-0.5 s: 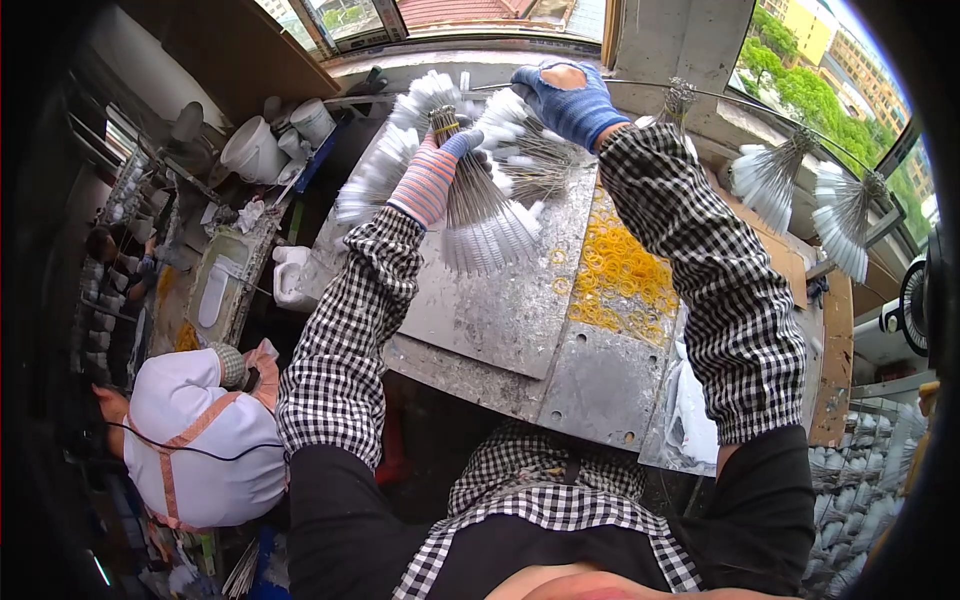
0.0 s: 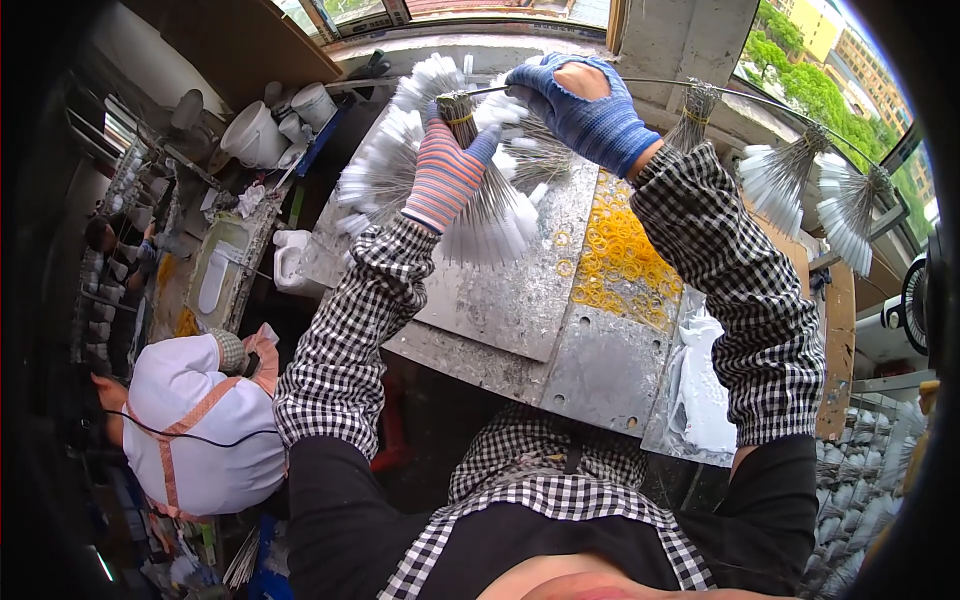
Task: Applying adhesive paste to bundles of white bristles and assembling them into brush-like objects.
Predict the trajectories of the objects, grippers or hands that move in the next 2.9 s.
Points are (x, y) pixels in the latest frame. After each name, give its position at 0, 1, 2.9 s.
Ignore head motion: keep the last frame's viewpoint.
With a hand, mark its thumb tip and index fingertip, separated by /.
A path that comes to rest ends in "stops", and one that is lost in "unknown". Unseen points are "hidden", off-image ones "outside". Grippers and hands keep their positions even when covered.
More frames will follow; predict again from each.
bundle of white-bristled wire brushes: (480, 192) (549, 208) (693, 133)
left hand: (499, 127)/(448, 94) (533, 143)/(524, 124) (537, 269)/(542, 254)
right hand: (518, 93)/(518, 83) (529, 113)/(504, 85) (738, 190)/(731, 149)

